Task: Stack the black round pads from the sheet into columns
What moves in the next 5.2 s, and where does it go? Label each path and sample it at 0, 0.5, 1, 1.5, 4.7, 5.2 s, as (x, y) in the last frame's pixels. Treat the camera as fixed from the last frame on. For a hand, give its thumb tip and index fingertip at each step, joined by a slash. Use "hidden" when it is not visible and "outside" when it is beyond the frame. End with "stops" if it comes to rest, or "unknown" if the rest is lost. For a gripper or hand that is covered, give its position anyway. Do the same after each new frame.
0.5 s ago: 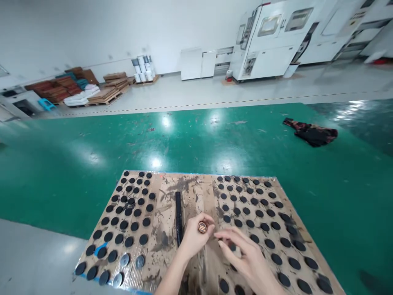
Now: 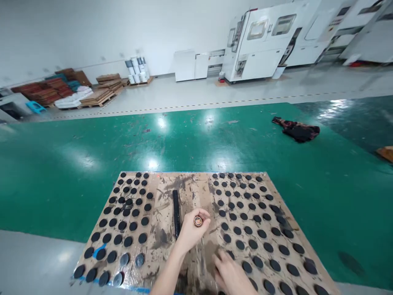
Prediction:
column of black pads: (198, 221) (197, 221) (196, 219) (202, 218) outside outside
black round pad: hidden hidden hidden outside outside (303, 287)
left hand: (208, 220)/(209, 218) (206, 220)/(208, 217) (208, 220)/(208, 217) (216, 210)/(213, 213) outside outside
right hand: (219, 262)/(211, 260) (216, 280)/(211, 275) (212, 235)/(210, 233) (230, 282)/(229, 284) outside (299, 286)/(289, 280)

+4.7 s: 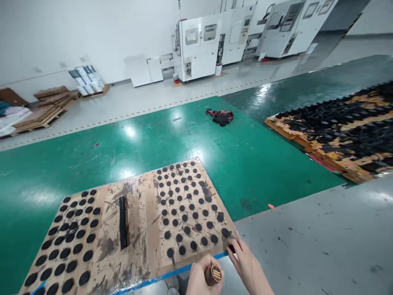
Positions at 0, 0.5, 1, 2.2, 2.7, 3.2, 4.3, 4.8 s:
column of black pads: (123, 221) (123, 221) (123, 221) (123, 221) (123, 221) (123, 221) (136, 220) (134, 223)
column of black pads: (212, 275) (218, 278) (218, 276) (205, 249) (171, 243) (163, 220) (157, 209) (159, 205)
left hand: (222, 271)/(219, 272) (230, 269)/(224, 272) (227, 267)/(224, 271) (217, 246)/(215, 253) (176, 230)/(180, 240) (159, 211)/(162, 209) (143, 215)/(141, 211) (148, 188)/(154, 186)
right hand: (230, 243)/(228, 245) (225, 233)/(222, 232) (232, 234)/(229, 236) (221, 234)/(216, 230) (185, 258)/(181, 242) (172, 238)/(171, 223) (154, 208)/(158, 199) (161, 213)/(163, 207)

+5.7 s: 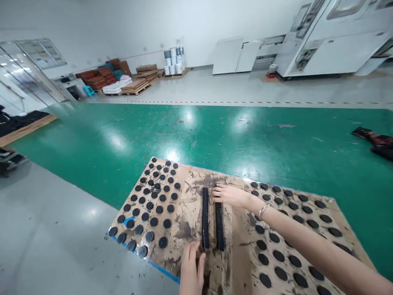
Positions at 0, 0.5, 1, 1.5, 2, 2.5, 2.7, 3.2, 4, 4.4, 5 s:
column of black pads: (206, 217) (207, 219) (207, 219) (206, 219) (209, 203) (209, 199) (207, 199) (207, 217) stops
column of black pads: (219, 221) (214, 221) (213, 220) (213, 219) (217, 224) (217, 225) (215, 228) (213, 219) stops
column of black pads: hidden hidden hidden hidden hidden hidden hidden (225, 259) outside outside outside
left hand: (200, 250)/(202, 241) (208, 247)/(205, 238) (209, 248)/(207, 243) (209, 243)/(204, 233) (212, 201)/(207, 194) (212, 202)/(208, 195) (212, 199)/(206, 192) (233, 260)/(235, 257) outside outside outside

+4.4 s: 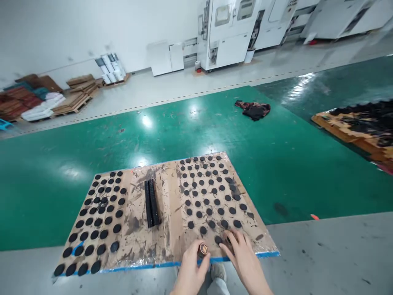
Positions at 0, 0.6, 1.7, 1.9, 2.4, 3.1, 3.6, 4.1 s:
column of black pads: (202, 250) (204, 250) (224, 247) (225, 243) (227, 237) (228, 229) (223, 230) hidden
left hand: (206, 250)/(208, 247) (206, 254)/(210, 251) (226, 248)/(228, 246) (228, 246)/(229, 242) (230, 238)/(232, 239) (233, 229)/(234, 230) (228, 229)/(228, 226) unknown
right hand: (224, 240)/(224, 235) (217, 241)/(213, 239) (235, 228)/(231, 227) (231, 219)/(228, 214) (239, 213)/(236, 209) (235, 203)/(231, 203) (226, 204)/(223, 205) (222, 217)/(217, 216)

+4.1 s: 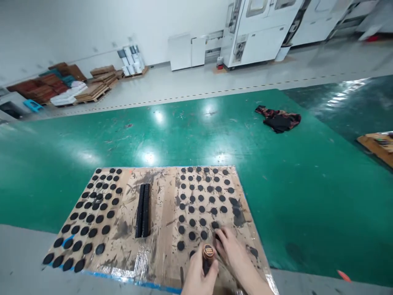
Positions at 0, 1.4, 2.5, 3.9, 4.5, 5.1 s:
column of black pads: hidden (193, 245) (185, 253) (178, 248) (173, 244) (171, 245)
right hand: (219, 237)/(214, 234) (207, 238)/(207, 236) (200, 252)/(199, 252) (197, 221)/(194, 222) (191, 244)/(187, 243) (190, 230)/(188, 228)

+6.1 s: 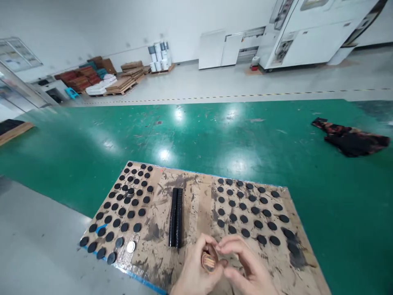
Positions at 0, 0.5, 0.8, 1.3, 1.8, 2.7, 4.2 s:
column of black pads: (208, 261) (208, 260) (210, 258) (216, 259) (213, 251) (197, 221) (189, 213)
black round pad: hidden hidden (233, 229) (232, 255) hidden hidden hidden
left hand: (223, 262)/(218, 250) (222, 255)/(219, 244) (224, 257)/(219, 239) (231, 264)/(226, 242) (227, 251)/(222, 232) (196, 202)/(198, 196) (189, 243)/(187, 240)
right hand: (228, 251)/(224, 248) (225, 226)/(224, 226) (235, 233)/(234, 232) (237, 251)/(233, 248) (240, 230)/(236, 228) (203, 220)/(206, 225) (190, 191)/(190, 190)

